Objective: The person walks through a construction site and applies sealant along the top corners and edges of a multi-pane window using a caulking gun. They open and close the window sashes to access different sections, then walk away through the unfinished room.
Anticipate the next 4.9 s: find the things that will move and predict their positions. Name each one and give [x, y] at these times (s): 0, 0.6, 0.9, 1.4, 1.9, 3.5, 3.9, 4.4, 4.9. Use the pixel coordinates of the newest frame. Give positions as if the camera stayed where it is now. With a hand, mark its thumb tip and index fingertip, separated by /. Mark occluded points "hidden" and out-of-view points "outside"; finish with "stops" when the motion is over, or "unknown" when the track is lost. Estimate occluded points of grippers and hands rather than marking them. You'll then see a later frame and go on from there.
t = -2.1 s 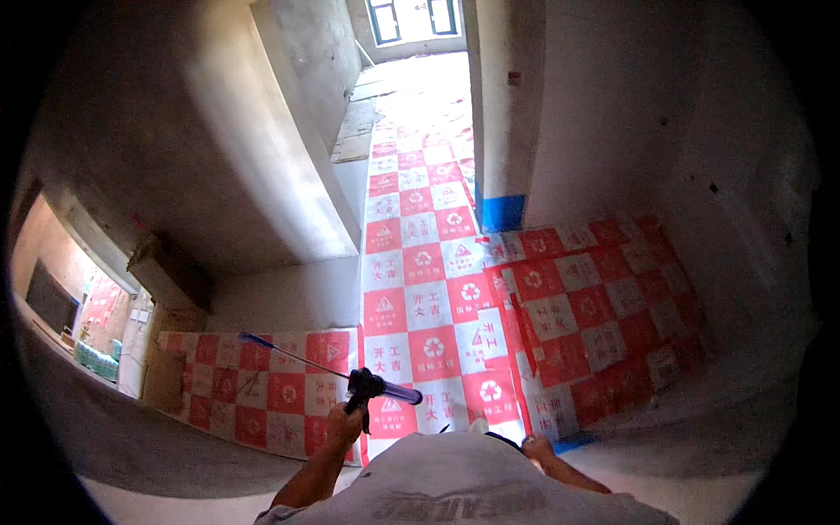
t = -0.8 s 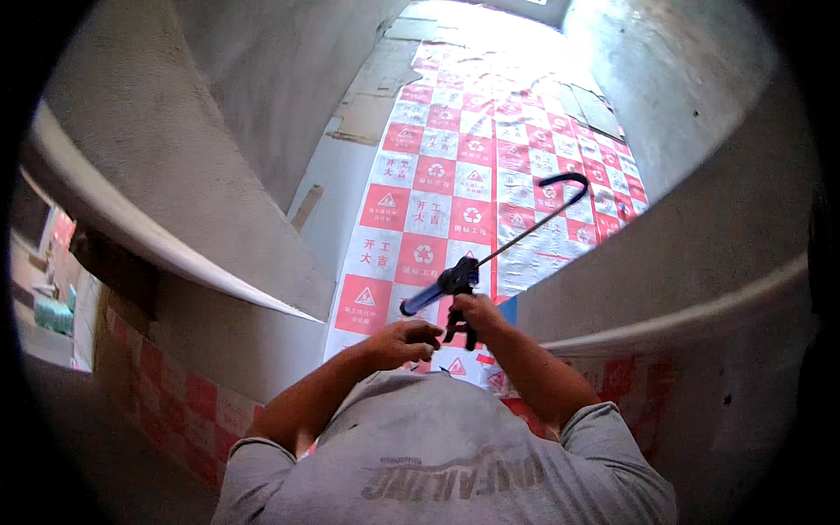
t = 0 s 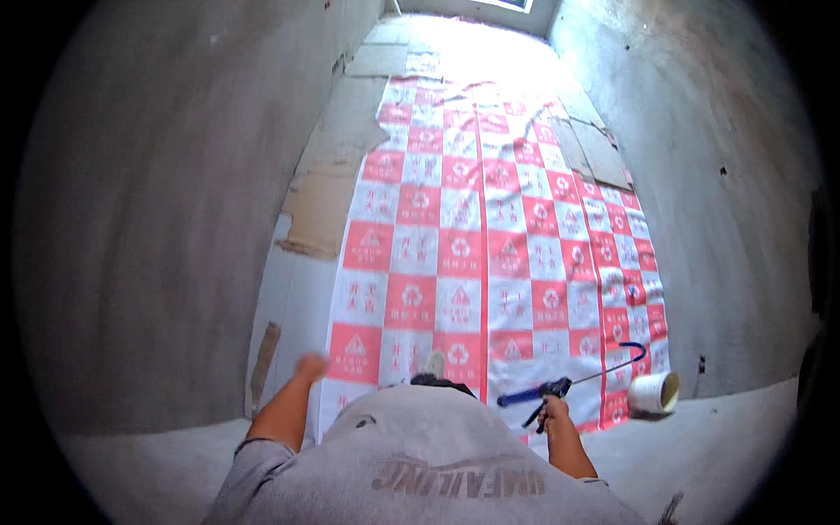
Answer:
blue and black caulking gun: [551, 390] [534, 256] [532, 207] [519, 127] [520, 78] [501, 22] [498, 12] [488, 5] [481, 4]
left hand: [325, 366]/[320, 363] [339, 257]/[339, 261] [411, 110]/[406, 113] [393, 118]/[390, 119] [441, 38]/[436, 42] [448, 20]/[445, 22] [447, 7]/[446, 9] outside/[444, 0] [436, 2]/[433, 3]
right hand: [544, 397]/[546, 403] [535, 273]/[535, 274] [529, 216]/[531, 219] [520, 132]/[523, 133] [519, 80]/[521, 84] [502, 22]/[503, 23] [498, 12]/[499, 13] [488, 6]/[489, 5] [483, 3]/[484, 5]

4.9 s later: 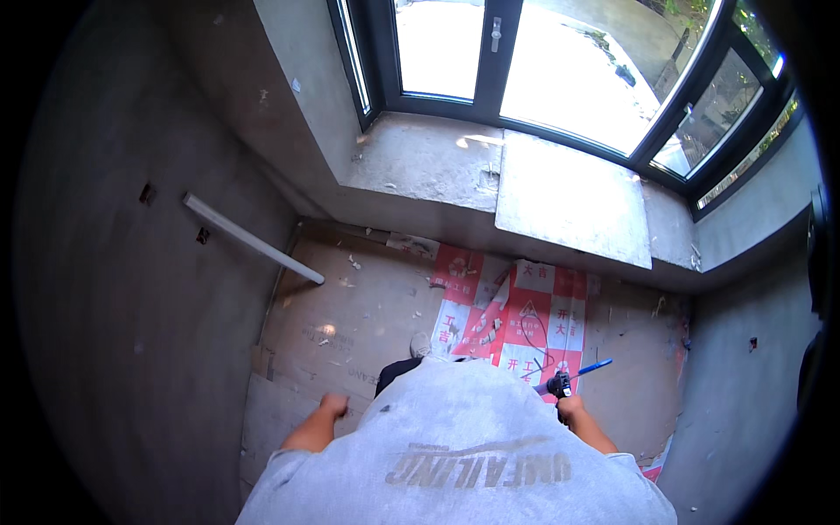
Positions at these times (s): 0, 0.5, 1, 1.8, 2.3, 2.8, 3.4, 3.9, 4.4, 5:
blue and black caulking gun: [558, 383] [549, 320] [554, 268] [551, 305] [630, 245] [610, 149] [533, 131] [515, 119] [525, 122] [508, 100]
dark-framed glass window sash: [437, 47] [437, 47] [437, 47] [434, 13] [413, 15] [317, 49] [355, 75] stops
left hand: [350, 405]/[344, 405] [430, 165]/[425, 174] [484, 65]/[486, 74] [500, 31]/[487, 36] [460, 56]/[454, 54] [339, 106]/[327, 95] [319, 128]/[312, 128] [447, 114]/[455, 136] [484, 78]/[481, 94] [459, 77]/[459, 88]
right hand: [560, 405]/[561, 408] [553, 336]/[555, 339] [558, 284]/[563, 281] [541, 320]/[544, 323] [643, 260]/[648, 259] [628, 162]/[630, 161] [551, 145]/[552, 142] [525, 127]/[523, 130] [551, 166]/[540, 161] [520, 117]/[514, 116]

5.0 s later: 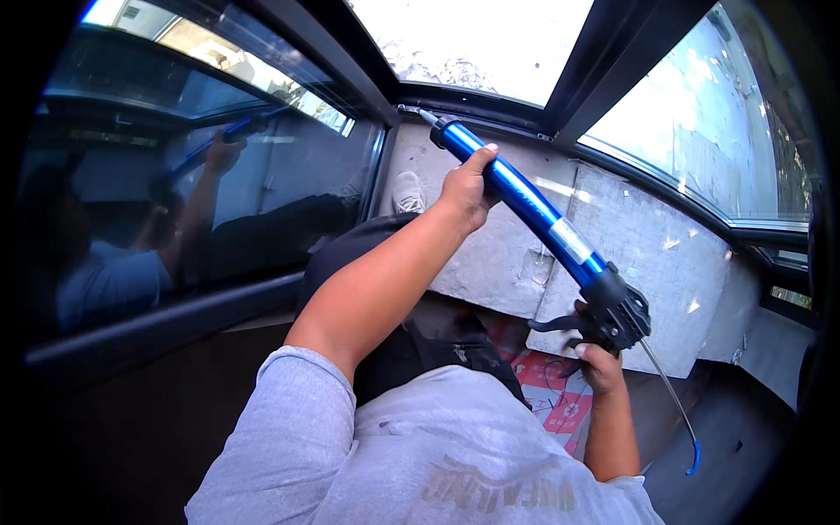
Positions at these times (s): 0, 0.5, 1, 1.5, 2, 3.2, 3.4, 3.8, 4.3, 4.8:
blue and black caulking gun: [588, 272] [516, 178] [481, 159] [476, 155] [475, 154] [481, 145] [483, 141] [486, 132] [520, 150] [578, 197]
left hand: [493, 147]/[493, 159] [455, 107]/[454, 121] [434, 103]/[433, 112] [430, 103]/[429, 111] [431, 103]/[429, 110] [430, 99]/[430, 107] [430, 98]/[430, 106] [434, 96]/[434, 104] [458, 101]/[459, 111] [566, 197]/[572, 244]
right hand: [583, 354]/[584, 303] [512, 233]/[507, 207] [483, 204]/[475, 184] [476, 196]/[471, 186] [477, 192]/[473, 185] [488, 184]/[483, 180] [491, 181]/[484, 177] [498, 157]/[480, 154] [529, 186]/[512, 173] [580, 249]/[583, 277]

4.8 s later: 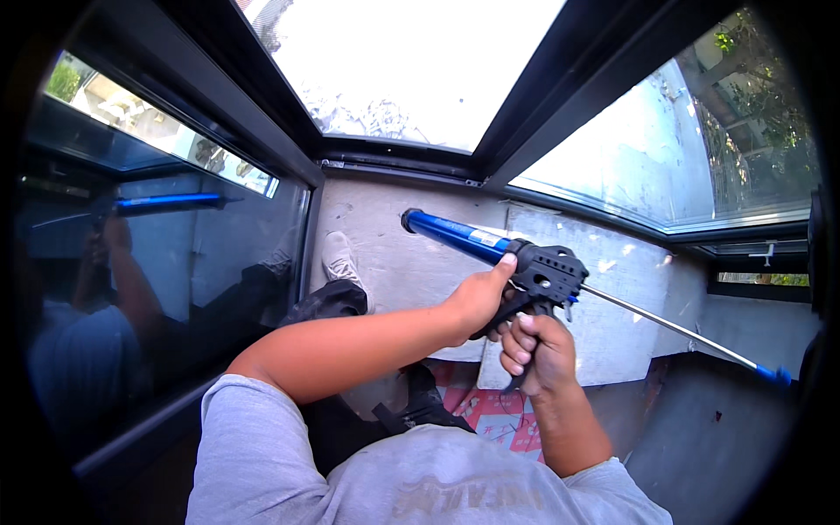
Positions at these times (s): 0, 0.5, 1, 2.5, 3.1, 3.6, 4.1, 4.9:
blue and black caulking gun: [520, 257] [468, 280] [385, 275] [392, 268] [409, 276] [409, 279] [395, 260] [396, 250]
left hand: [507, 256]/[517, 300] [431, 283]/[468, 328] [386, 372]/[382, 319] [401, 304]/[403, 297] [414, 307]/[413, 296] [415, 311]/[415, 304] [400, 297]/[403, 295] [398, 288]/[402, 288]
right hand: [528, 312]/[534, 338] [531, 286]/[482, 288] [431, 219]/[419, 228] [440, 199]/[441, 205] [456, 204]/[443, 204] [455, 204]/[442, 205] [450, 194]/[439, 200] [450, 189]/[439, 196]

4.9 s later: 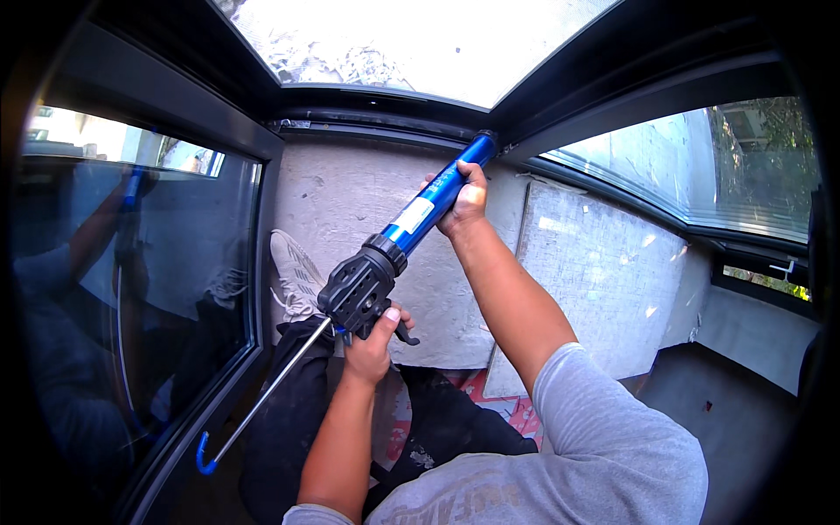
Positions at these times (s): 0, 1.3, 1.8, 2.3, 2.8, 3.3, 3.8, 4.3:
blue and black caulking gun: [386, 252] [377, 227] [383, 154] [382, 154] [355, 197] [518, 378] [522, 455] [562, 507]
left hand: [393, 312]/[398, 309] [383, 295]/[387, 299] [385, 229]/[384, 237] [353, 221]/[392, 229] [188, 283]/[328, 293] [511, 487]/[496, 477] outside/[473, 517] outside
right hand: [461, 162]/[443, 169] [456, 149]/[446, 158] [470, 118]/[454, 127] [472, 121]/[453, 130] [481, 170]/[448, 167] [553, 346]/[528, 346] [590, 395]/[555, 384] outside/[493, 522]

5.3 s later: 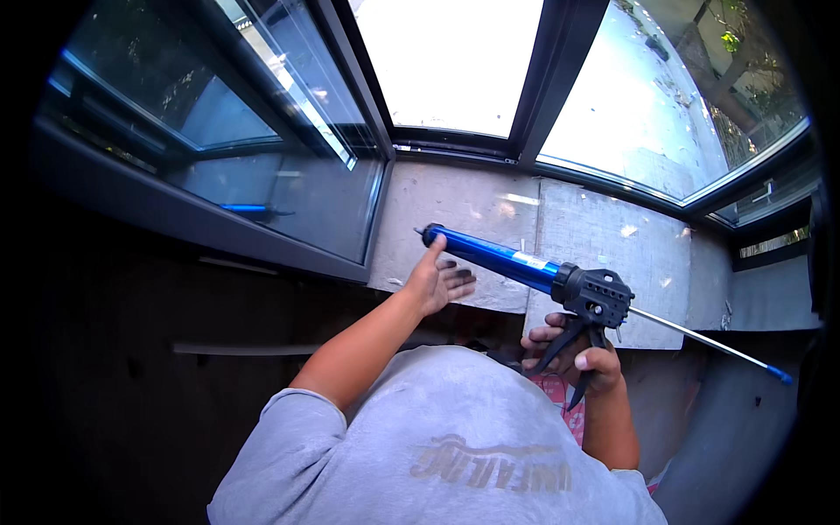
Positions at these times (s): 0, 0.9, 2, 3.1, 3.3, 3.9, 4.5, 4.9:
blue and black caulking gun: [562, 281] [536, 193] [508, 142] [507, 140] [508, 142] [506, 119] [499, 103] [487, 99]
left hand: [449, 243]/[463, 261] [463, 154]/[470, 169] [446, 136]/[454, 147] [444, 137]/[452, 143] [446, 139]/[455, 145] [445, 132]/[452, 140] [443, 127]/[452, 130] [436, 129]/[447, 127]
right hand: [582, 362]/[552, 316] [547, 243]/[535, 221] [515, 164]/[510, 163] [520, 163]/[513, 156] [520, 166]/[513, 157] [517, 134]/[513, 138] [513, 111]/[510, 119] [505, 107]/[503, 110]

